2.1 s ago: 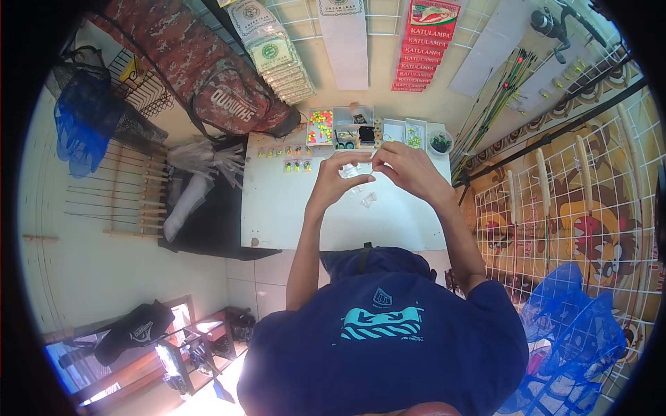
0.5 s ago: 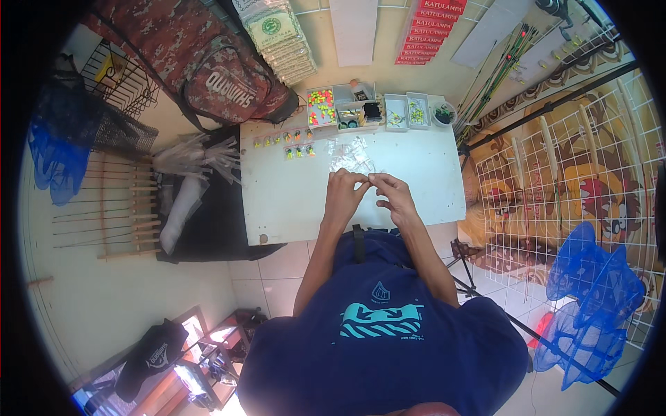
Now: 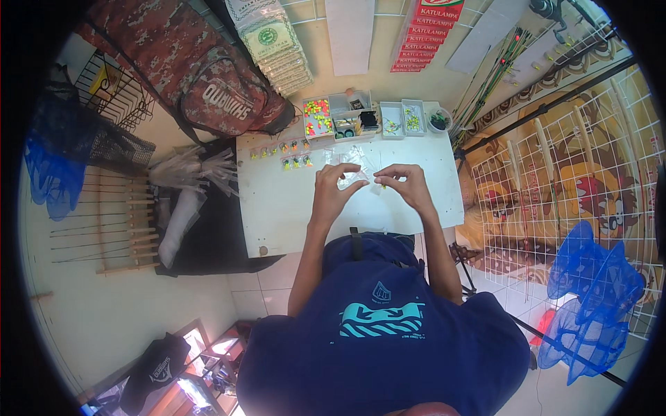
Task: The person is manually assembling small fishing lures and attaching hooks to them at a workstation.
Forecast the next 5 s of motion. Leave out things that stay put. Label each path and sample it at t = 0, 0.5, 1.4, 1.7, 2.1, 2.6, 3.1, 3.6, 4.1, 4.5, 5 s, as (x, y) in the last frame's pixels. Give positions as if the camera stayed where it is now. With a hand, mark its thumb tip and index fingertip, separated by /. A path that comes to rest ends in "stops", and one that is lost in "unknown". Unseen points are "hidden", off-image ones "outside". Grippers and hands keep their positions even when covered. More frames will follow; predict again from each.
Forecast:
small yellow-green lure with hook and line: (381, 185) (387, 175) (382, 175) (387, 176) (388, 167) (384, 164) (383, 164) (385, 170) (381, 162) stops
left hand: (366, 185)/(360, 173) (377, 188)/(381, 174) (374, 180)/(372, 176) (363, 178)/(362, 174) (381, 178)/(385, 159) (376, 168)/(376, 151) (376, 170)/(375, 155) (367, 170)/(368, 154) (363, 170)/(365, 156) (359, 163)/(362, 151) (379, 164)/(380, 145)
right hand: (379, 179)/(379, 171) (385, 180)/(393, 163) (390, 177)/(391, 174) (395, 178)/(396, 174) (393, 174)/(394, 170) (390, 166)/(391, 164) (391, 165)/(390, 162) (395, 173)/(395, 170) (389, 161)/(392, 159) stops

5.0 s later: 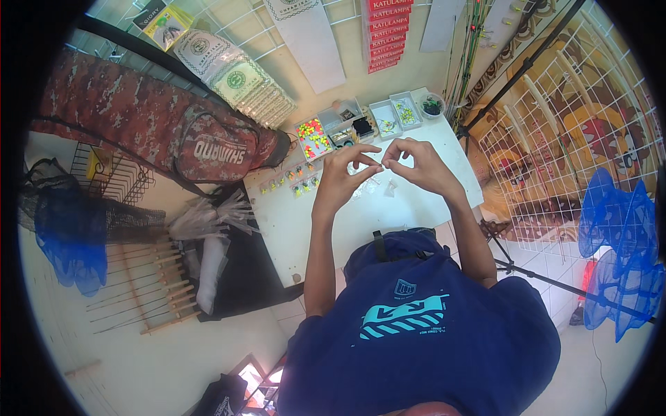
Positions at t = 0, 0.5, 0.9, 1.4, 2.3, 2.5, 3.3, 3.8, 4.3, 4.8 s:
small yellow-green lure with hook and line: (384, 165) (380, 159) (379, 164) (378, 176) (374, 170) (374, 171) (383, 179) (408, 169) (426, 177) (409, 170)
small clear plastic bag: (391, 188) (391, 188) (391, 188) (391, 188) (391, 188) (391, 188) (391, 188) (391, 188) (393, 186) (393, 168)
left hand: (382, 172)/(377, 152) (375, 165)/(367, 146) (372, 158)/(363, 143) (374, 162)/(363, 150) (369, 158)/(361, 151) (371, 160)/(362, 153) (379, 169)/(373, 162) (386, 164)/(379, 157) (396, 197)/(387, 180) (389, 178)/(388, 168)
right hand: (388, 164)/(390, 161) (387, 160)/(388, 155) (385, 169)/(380, 160) (378, 175)/(375, 173) (375, 168)/(377, 165) (376, 171)/(377, 167) (385, 179)/(387, 177) (410, 171)/(412, 169) (425, 179)/(426, 179) (409, 174)/(410, 173)

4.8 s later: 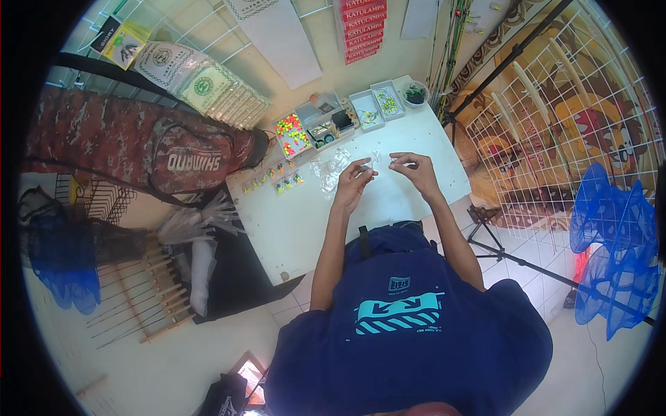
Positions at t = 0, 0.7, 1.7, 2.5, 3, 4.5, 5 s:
small yellow-green lure with hook and line: (391, 163) (385, 161) (390, 170) (389, 166) (388, 155) (383, 153) (379, 156)
left hand: (371, 171)/(370, 161) (375, 172)/(376, 161) (382, 183)/(374, 154) (387, 173)/(382, 154) (390, 170)/(380, 151) (381, 165)/(375, 150) (380, 165)/(372, 150)
right hand: (392, 167)/(393, 166) (387, 166)/(389, 163) (392, 173)/(395, 170) (391, 169)/(392, 164) (393, 157)/(393, 153) (384, 155)/(385, 155) (386, 157)/(385, 156)

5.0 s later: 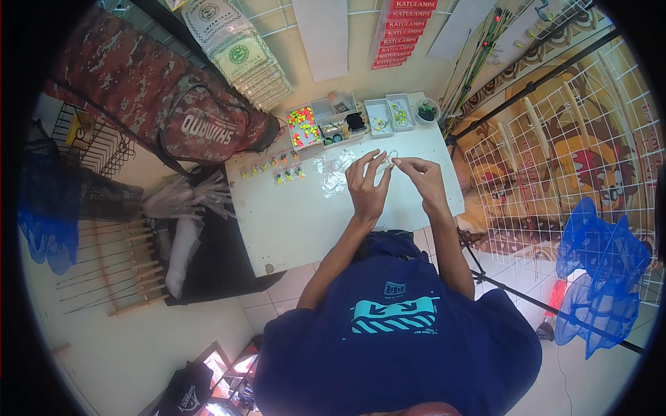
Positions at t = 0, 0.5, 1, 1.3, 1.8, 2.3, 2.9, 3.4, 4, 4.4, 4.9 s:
small yellow-green lure with hook and line: (389, 161) (391, 162) (391, 165) (390, 167) (386, 169) (390, 171) (388, 171) (390, 176) (394, 179) (398, 193) (395, 202)
small clear plastic bag: (385, 165) (388, 165) (389, 167) (389, 168) (388, 168) (390, 170) (390, 170) (391, 173) (394, 175) (397, 189) (395, 200)
left hand: (389, 170)/(384, 155) (394, 172)/(388, 155) (396, 174)/(390, 157) (395, 174)/(391, 157) (397, 173)/(390, 157) (397, 176)/(393, 158) (398, 173)/(392, 156) (400, 179)/(395, 156) (397, 176)/(391, 160) (392, 181)/(391, 176) (390, 194)/(388, 193)
right hand: (397, 164)/(394, 163) (404, 162)/(402, 160) (402, 161)/(404, 160) (401, 161)/(405, 159) (405, 164)/(405, 159) (395, 177)/(399, 168) (402, 175)/(402, 163) (399, 174)/(398, 167) (406, 169)/(407, 165) (405, 180)/(406, 174) (401, 193)/(406, 186)

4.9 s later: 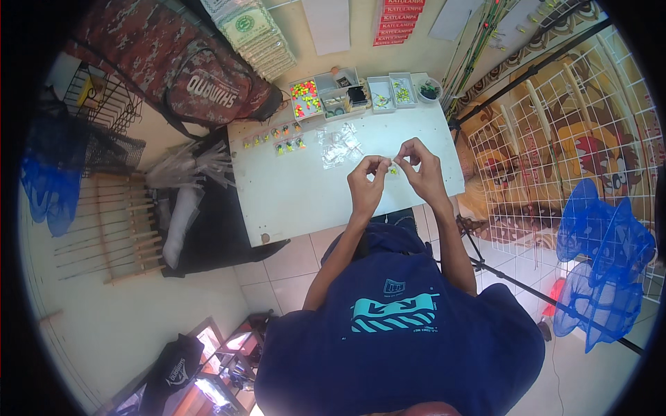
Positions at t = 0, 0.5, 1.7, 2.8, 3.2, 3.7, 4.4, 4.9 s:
small yellow-green lure with hook and line: (392, 171) (388, 174) (306, 198) hidden hidden hidden (269, 151) (269, 151)
small clear plastic bag: (392, 168) (388, 172) (305, 196) (269, 152) stops
left hand: (387, 162)/(385, 162) (384, 166)/(382, 164) (310, 194)/(308, 193) (276, 173)/(276, 158) (280, 173)/(279, 157) (282, 171)/(280, 154) (311, 193)/(312, 176) (344, 193)/(345, 173)
right hand: (398, 161)/(403, 154) (391, 163)/(395, 156) (314, 190)/(315, 189) (307, 184)/(307, 183) (306, 186)/(306, 185) unknown

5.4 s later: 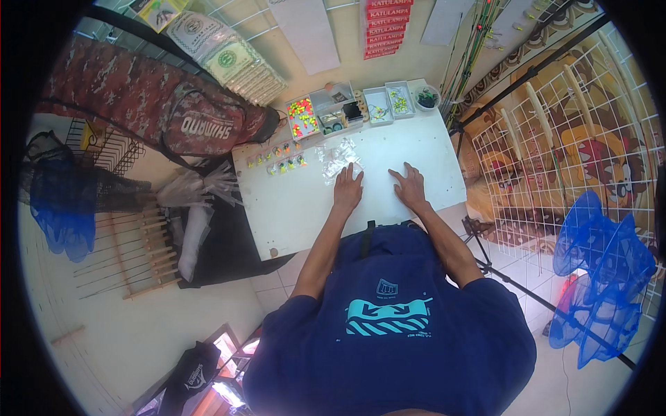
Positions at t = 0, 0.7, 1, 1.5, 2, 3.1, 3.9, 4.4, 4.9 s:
small clear plastic bag: hidden (355, 166) (360, 167) (379, 168) (386, 168) (382, 169) (380, 169) (370, 180) (374, 178)
left hand: (360, 189)/(361, 173) (366, 176)/(362, 168) (365, 178)/(364, 169) (381, 173)/(376, 162) (388, 175)/(387, 163) (393, 175)/(385, 162) (387, 172)/(382, 165) (379, 180)/(371, 176) (377, 189)/(364, 177)
right hand: (397, 187)/(391, 170) (404, 178)/(394, 162) (399, 175)/(390, 157) (388, 171)/(383, 162) (389, 168)/(386, 167) (393, 164)/(390, 168) (402, 156)/(391, 163) (425, 149)/(417, 150) (394, 102)/(389, 98)

